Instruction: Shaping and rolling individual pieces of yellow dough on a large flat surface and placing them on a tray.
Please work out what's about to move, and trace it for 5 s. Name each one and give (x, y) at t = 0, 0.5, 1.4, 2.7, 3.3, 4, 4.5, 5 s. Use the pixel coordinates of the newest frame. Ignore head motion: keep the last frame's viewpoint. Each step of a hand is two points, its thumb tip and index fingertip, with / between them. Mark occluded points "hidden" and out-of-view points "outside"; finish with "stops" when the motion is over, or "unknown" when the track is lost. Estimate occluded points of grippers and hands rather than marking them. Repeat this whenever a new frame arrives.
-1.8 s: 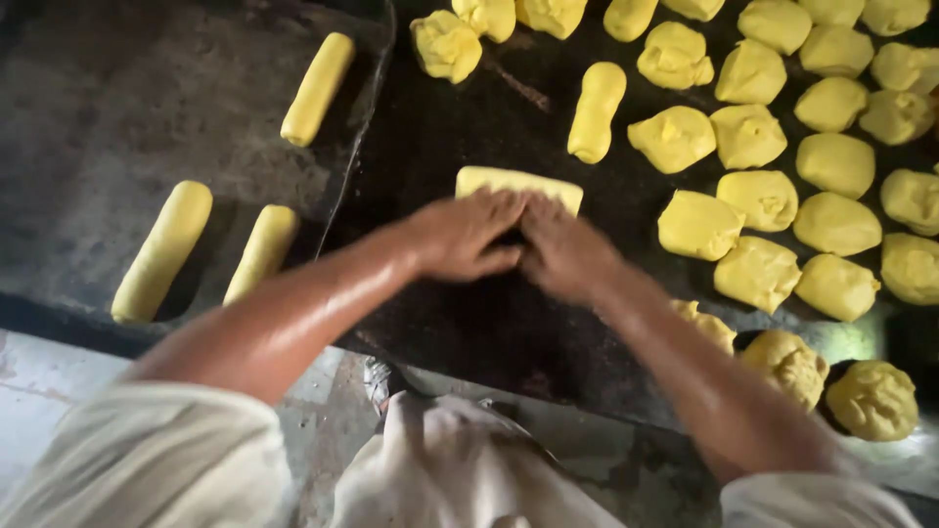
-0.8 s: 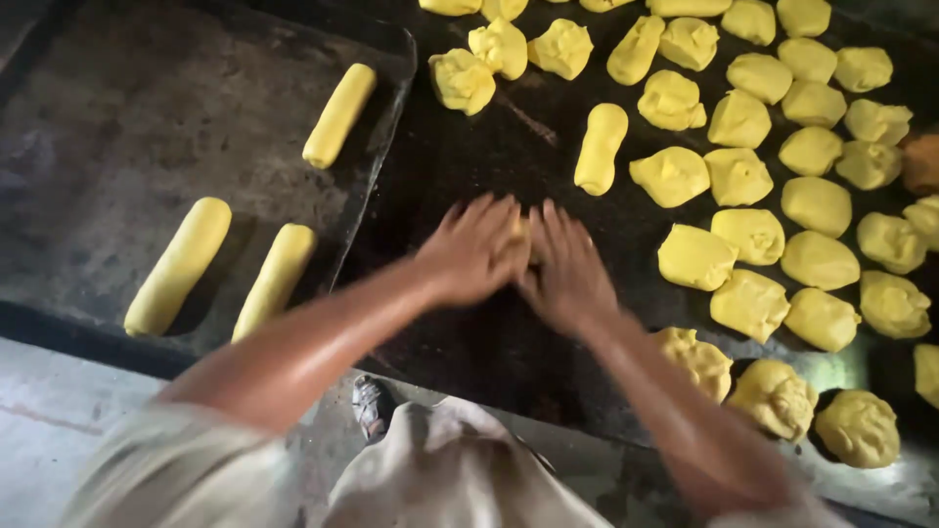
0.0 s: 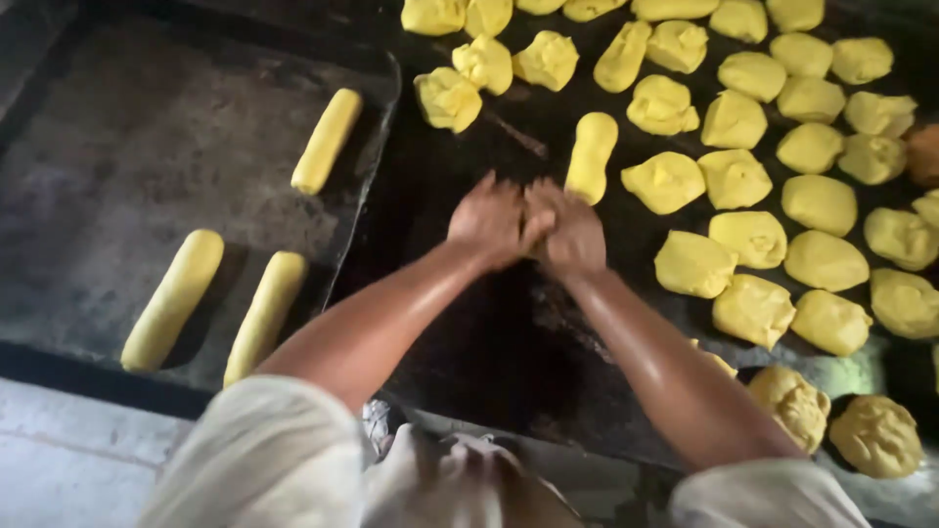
yellow dough piece: (528, 242) (529, 214) (471, 207) (105, 284) stops
yellow dough piece: (448, 100) (448, 100) (448, 100) (448, 100) (435, 63) (519, 308) (537, 313) (542, 294)
left hand: (554, 232)/(530, 209) (540, 195)/(517, 170) (393, 259)/(399, 228) (20, 357)/(16, 364) (84, 262)/(66, 238) (496, 227)/(489, 170) (566, 243)/(549, 189) (558, 264)/(539, 213)
right hand: (541, 227)/(534, 199) (527, 217)/(532, 156) (491, 182)/(492, 146) (216, 136)/(190, 121) (436, 53)/(448, 35) (508, 200)/(533, 145) (552, 254)/(557, 204) (545, 266)/(548, 219)

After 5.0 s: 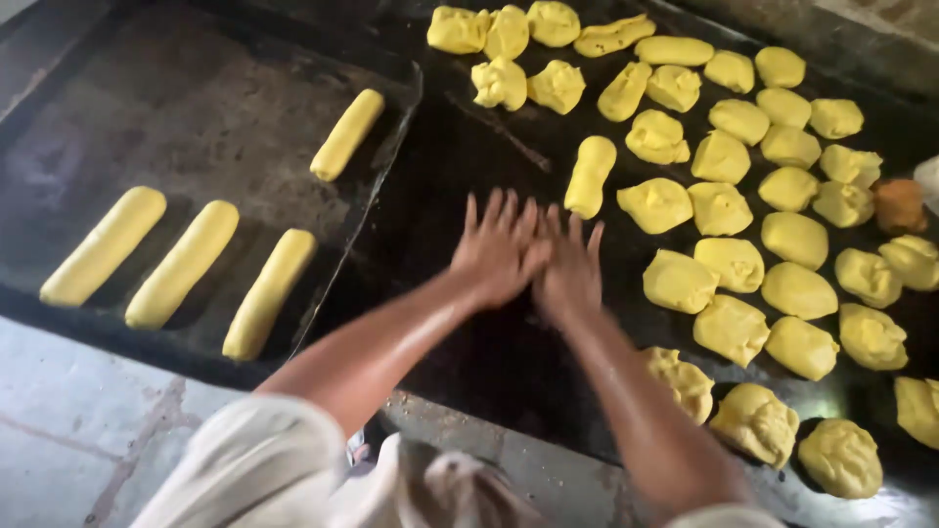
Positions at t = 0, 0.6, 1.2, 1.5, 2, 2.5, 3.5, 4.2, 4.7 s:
yellow dough piece: (526, 285) (533, 262) (542, 267) (532, 259) (535, 267) (544, 271) (532, 248) (530, 251) (523, 263)
left hand: (544, 255)/(528, 207) (530, 271)/(530, 254) (582, 174)/(555, 189) (551, 200)/(536, 162) (495, 261)/(476, 241) (520, 254)/(510, 243) (542, 277)/(538, 252) (537, 272)/(533, 248) (548, 216)/(530, 201)
right hand: (531, 258)/(537, 214) (548, 272)/(549, 258) (568, 216)/(565, 205) (539, 220)/(559, 170) (573, 280)/(595, 276) (571, 263)/(574, 250) (543, 277)/(543, 256) (524, 297)/(530, 259) (527, 221)/(531, 199)

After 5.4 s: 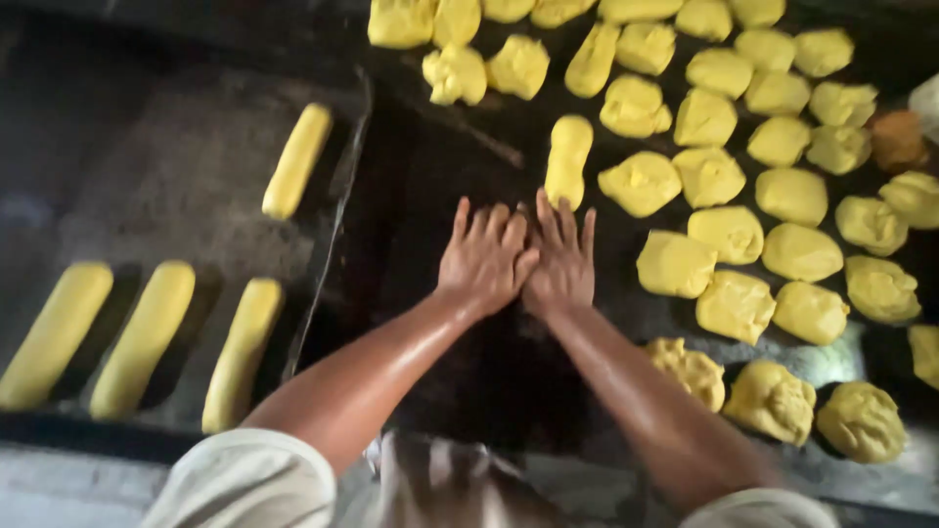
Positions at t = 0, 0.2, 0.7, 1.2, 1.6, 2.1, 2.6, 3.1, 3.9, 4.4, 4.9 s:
yellow dough piece: (520, 248) (522, 239) (527, 229) (520, 290) (515, 273) (205, 248) outside outside stops
yellow dough piece: (455, 75) (455, 75) (455, 75) (455, 75) (455, 75) (455, 75) (455, 75) (455, 75) (460, 59) (520, 295) (530, 333)
left hand: (539, 244)/(525, 200) (545, 189)/(520, 165) (543, 204)/(525, 176) (460, 284)/(481, 246) (457, 277)/(476, 257) (162, 323)/(149, 291) outside outside (179, 325)/(159, 290) (270, 311)/(258, 280) (596, 250)/(573, 156)
right hand: (520, 245)/(526, 201) (524, 177)/(533, 149) (534, 228)/(541, 178) (565, 301)/(567, 270) (554, 269)/(565, 245) (243, 205)/(218, 171) (7, 254)/outside (57, 251)/(21, 236) (455, 40)/(459, 30) (485, 338)/(484, 294) (461, 261)/(480, 209)

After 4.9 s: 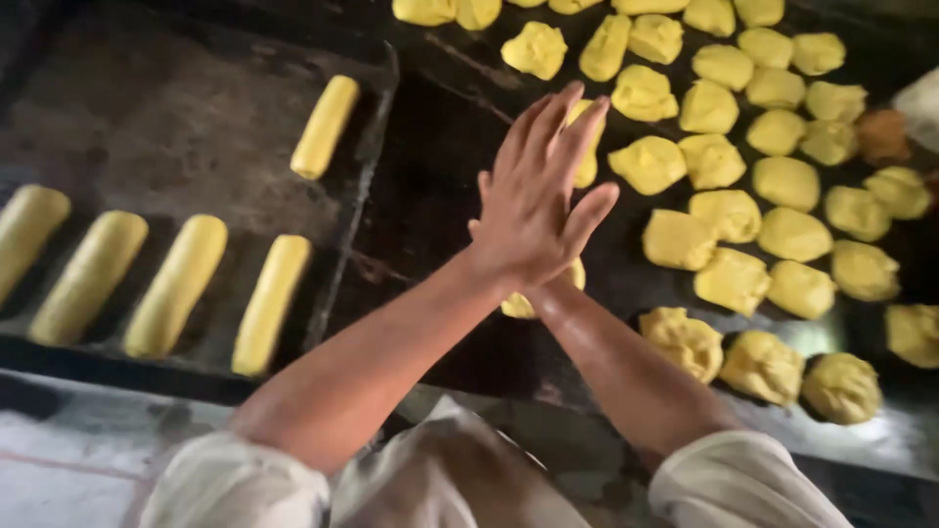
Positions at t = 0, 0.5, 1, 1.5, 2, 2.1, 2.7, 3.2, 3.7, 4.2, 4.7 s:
yellow dough piece: (543, 287) (537, 281) (546, 264) (554, 249) (531, 226) (545, 244) (529, 245) (542, 251) (535, 258) (526, 264) (526, 256)
left hand: (609, 198)/(588, 114) (545, 250)/(542, 211) (563, 213)/(542, 177) (537, 247)/(545, 233) (555, 273)/(538, 234) (574, 211)/(563, 206) (524, 190)/(509, 185) (472, 237)/(458, 226) (522, 232)/(515, 233) (511, 197)/(517, 163) (521, 342)/(520, 271)
right hand: (475, 226)/(493, 177) (557, 251)/(562, 212) (561, 224)/(560, 188) (566, 250)/(564, 231) (556, 279)/(546, 241) (568, 234)/(563, 225) (561, 203)/(561, 184) (608, 252)/(620, 247) (547, 245)/(538, 229) (538, 200)/(535, 174) (524, 337)/(531, 276)

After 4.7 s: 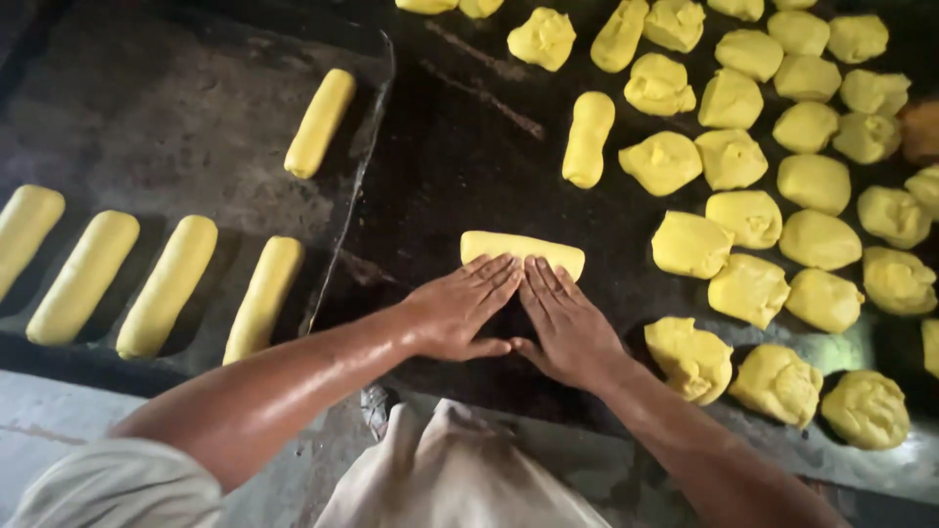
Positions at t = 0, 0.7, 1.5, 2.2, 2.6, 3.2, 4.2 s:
yellow dough piece: (522, 251) (525, 255) (524, 270) (529, 231) (532, 212) (524, 238) outside
left hand: (511, 339)/(515, 265) (538, 222)/(523, 223) (503, 351)/(498, 282) (544, 244)/(518, 205) (547, 167)/(529, 142) (454, 221)/(485, 193) outside
right hand: (515, 334)/(526, 271) (541, 246)/(538, 224) (512, 343)/(517, 286) (533, 253)/(526, 204) (532, 188)/(545, 137) (583, 253)/(597, 236) outside

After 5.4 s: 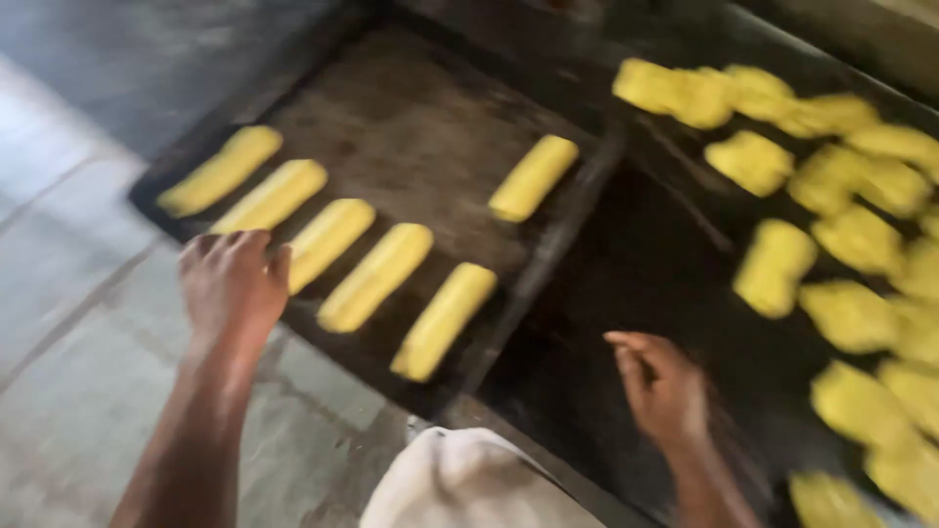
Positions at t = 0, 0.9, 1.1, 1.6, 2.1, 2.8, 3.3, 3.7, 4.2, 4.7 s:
yellow dough piece: (829, 503) (843, 471) (890, 420) (708, 411) (694, 420) (724, 401) (726, 438) (729, 450) (691, 436) (705, 446)
left hand: (289, 251)/(271, 245) (598, 415)/(595, 376) (600, 415)/(591, 378) (602, 427)/(592, 389) (815, 374)/(799, 291) (717, 423)/(712, 356) (684, 518)/(680, 426) (768, 389)/(748, 343) (652, 378)/(624, 365) (633, 363)/(618, 350)
right hand: (621, 347)/(612, 332) (813, 436)/(821, 439) (897, 392)/(860, 377) (711, 377)/(693, 360) (664, 332)/(698, 296) (699, 409)/(716, 364) (670, 496)/(700, 440) (766, 401)/(761, 355) (737, 432)/(748, 435) (770, 455)/(791, 457)

